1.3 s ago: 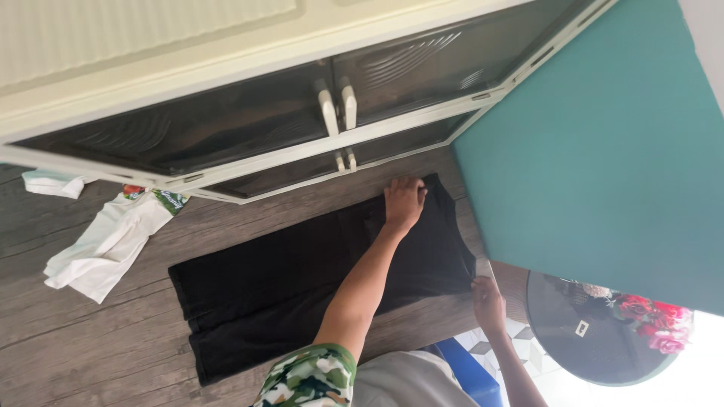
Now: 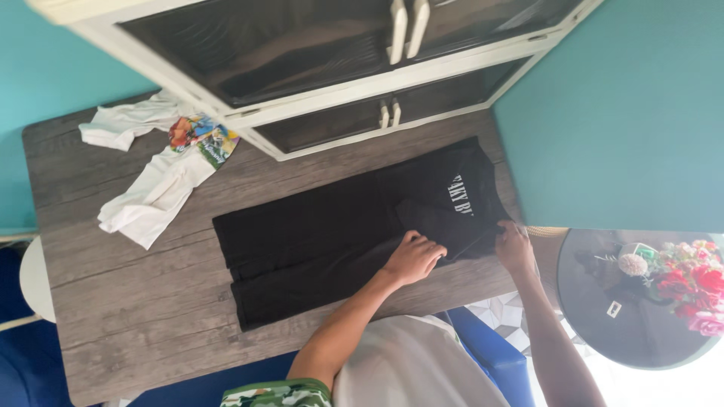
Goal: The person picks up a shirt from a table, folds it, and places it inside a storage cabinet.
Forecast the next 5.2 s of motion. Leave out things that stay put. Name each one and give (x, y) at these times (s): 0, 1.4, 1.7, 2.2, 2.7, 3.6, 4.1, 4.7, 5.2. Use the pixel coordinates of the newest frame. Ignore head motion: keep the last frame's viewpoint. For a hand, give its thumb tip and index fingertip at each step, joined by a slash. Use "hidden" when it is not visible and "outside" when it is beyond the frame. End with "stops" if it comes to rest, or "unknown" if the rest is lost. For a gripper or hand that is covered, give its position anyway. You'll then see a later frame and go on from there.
black printed T-shirt: (362, 234) (363, 232) (363, 232) (363, 232) (363, 232) (363, 232) (358, 234) (350, 237) (379, 231)
left hand: (438, 255)/(442, 254) (425, 245)/(415, 205) (418, 242)/(406, 202) (286, 287)/(270, 273) (312, 275)/(298, 255) (270, 284)/(249, 264) (247, 299)/(230, 301) (248, 310)/(235, 302) (321, 301)/(309, 275)
right hand: (501, 235)/(503, 223) (459, 252)/(477, 231) (466, 251)/(488, 231) (417, 251)/(426, 224) (390, 244)/(397, 219) (363, 273)/(362, 248) (251, 243)/(242, 232) (220, 231)/(214, 225) (283, 196)/(286, 197)

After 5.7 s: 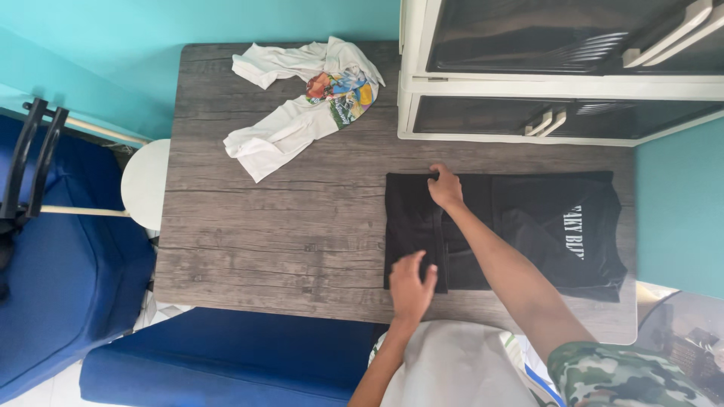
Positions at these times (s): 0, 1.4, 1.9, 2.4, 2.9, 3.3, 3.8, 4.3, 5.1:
black printed T-shirt: (503, 234) (497, 229) (497, 229) (497, 229) (502, 231) (533, 234) (554, 230) (548, 227) (548, 227)
left hand: (431, 269)/(418, 251) (404, 228)/(400, 212) (404, 191)/(396, 169) (408, 203)/(403, 181) (390, 185)/(377, 181) (430, 171)/(419, 151) (530, 174)/(521, 157) (531, 215)/(546, 198) (504, 194)/(511, 173)
right hand: (428, 179)/(433, 167) (398, 193)/(401, 169) (426, 200)/(438, 179) (422, 237)/(430, 217) (379, 283)/(385, 275) (431, 292)/(438, 280) (535, 286)/(544, 273) (510, 255)/(527, 235) (491, 237)/(506, 216)

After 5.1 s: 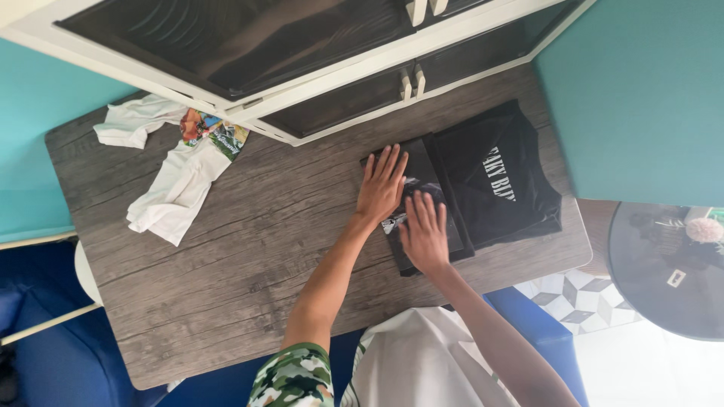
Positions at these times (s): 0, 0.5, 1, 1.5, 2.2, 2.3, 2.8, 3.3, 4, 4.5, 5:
black printed T-shirt: (464, 187) (464, 187) (464, 187) (464, 187) (464, 187) (464, 187) (464, 187) (457, 196) (465, 200) (421, 218) (418, 217)
left hand: (403, 176)/(403, 151) (397, 186)/(394, 160) (376, 177)/(363, 154) (383, 164)/(374, 146) (435, 190)/(430, 159) (440, 193)/(435, 162) (439, 262)/(433, 230) (488, 150)/(491, 143) (502, 119)/(512, 113) (370, 159)/(378, 154) (394, 173)/(389, 154)
right hand: (401, 228)/(410, 201) (386, 226)/(398, 198) (390, 173)/(386, 148) (403, 162)/(402, 138) (420, 240)/(430, 214) (426, 251)/(433, 226) (434, 261)/(439, 233) (535, 241)/(558, 235) (538, 245)/(544, 243) (447, 297)/(448, 272) (426, 240)/(425, 219)

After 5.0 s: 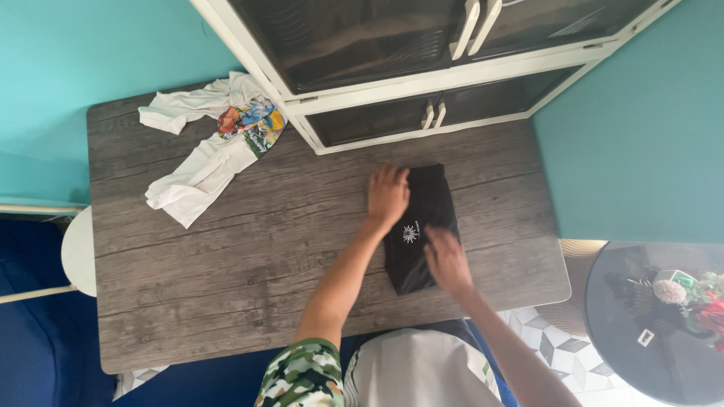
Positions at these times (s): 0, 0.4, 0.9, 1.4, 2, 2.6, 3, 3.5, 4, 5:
black printed T-shirt: (421, 228) (421, 227) (421, 227) (437, 243) (414, 231) (396, 225) (396, 225) (424, 226) (443, 226) (443, 226)
smoky cabinet door with white handle: (370, 122) (370, 122) (370, 122) (370, 122) (370, 122) (370, 122) (370, 122) (370, 122) (382, 122) (320, 195)
smoky cabinet door with white handle: (499, 98) (499, 98) (499, 98) (499, 98) (499, 98) (499, 98) (499, 98) (499, 98) (518, 98) (576, 151)
left hand: (405, 187)/(404, 170) (422, 199)/(397, 171) (408, 190)/(397, 165) (390, 272)/(376, 269) (349, 242)/(346, 237) (376, 248)/(355, 223) (349, 241)/(338, 229) (380, 240)/(365, 238) (445, 136)/(433, 122) (341, 258)/(310, 261)
right hand: (427, 247)/(428, 228) (424, 186)/(432, 164) (427, 182)/(433, 159) (490, 228)/(498, 221) (474, 227)/(476, 218) (410, 247)/(415, 222) (456, 235)/(462, 216) (475, 229)/(485, 222) (455, 132)/(459, 118) (560, 222)/(579, 213)

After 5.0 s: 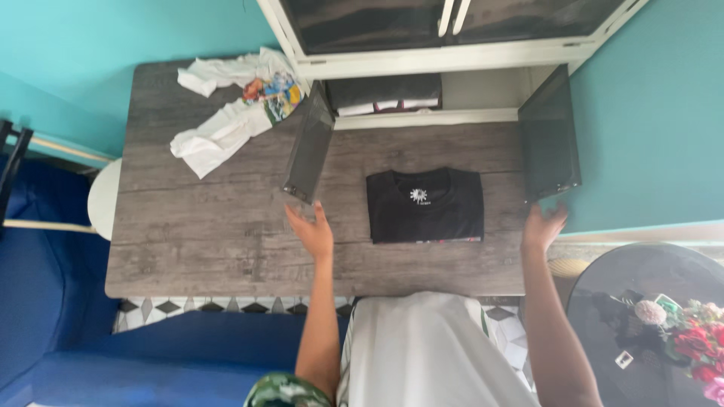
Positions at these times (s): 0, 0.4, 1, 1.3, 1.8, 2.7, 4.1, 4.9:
black printed T-shirt: (425, 207) (425, 208) (419, 191) (406, 151) (392, 74) (375, 82) (373, 86) (381, 93)
left hand: (321, 205)/(293, 205) (384, 207)/(370, 208) (372, 195)/(372, 182) (360, 153)/(359, 138) (339, 56)/(335, 49) (355, 71)/(333, 57) (363, 71)/(344, 51) (366, 74)/(362, 54)
right hand: (531, 205)/(552, 199) (463, 213)/(476, 209) (463, 197)/(466, 173) (450, 156)/(459, 129) (433, 50)/(430, 45) (388, 73)/(402, 51) (388, 65)/(399, 43) (384, 72)/(392, 50)

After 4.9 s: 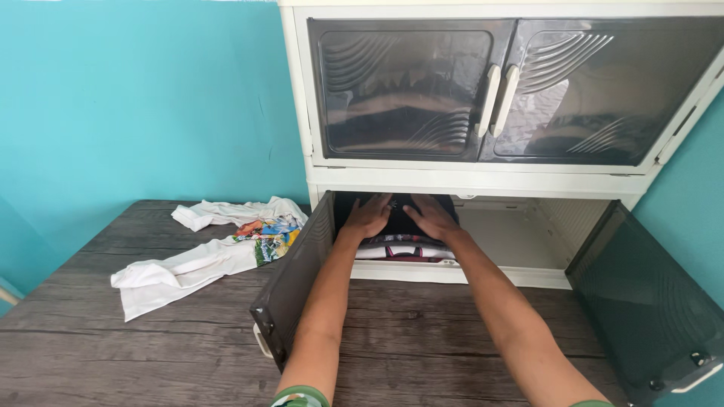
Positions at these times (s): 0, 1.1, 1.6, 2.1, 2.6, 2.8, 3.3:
smoky cabinet door with white handle: (296, 277) (296, 277) (289, 261) (387, 217) (398, 204) (397, 200) (395, 207)
smoky cabinet door with white handle: (647, 300) (647, 300) (655, 298) (607, 280) (550, 233) (550, 226) (545, 239)
left hand: (387, 206)/(385, 189) (418, 287)/(399, 265) (202, 316)/(233, 314) (472, 250)/(442, 253) (497, 219)/(460, 204) (487, 210)/(457, 196) (491, 213)/(456, 197)
right hand: (409, 207)/(418, 192) (503, 289)/(510, 272) (720, 361)/outside (617, 364)/(626, 344) (492, 250)/(505, 225) (476, 228)/(498, 193) (467, 242)/(488, 202)

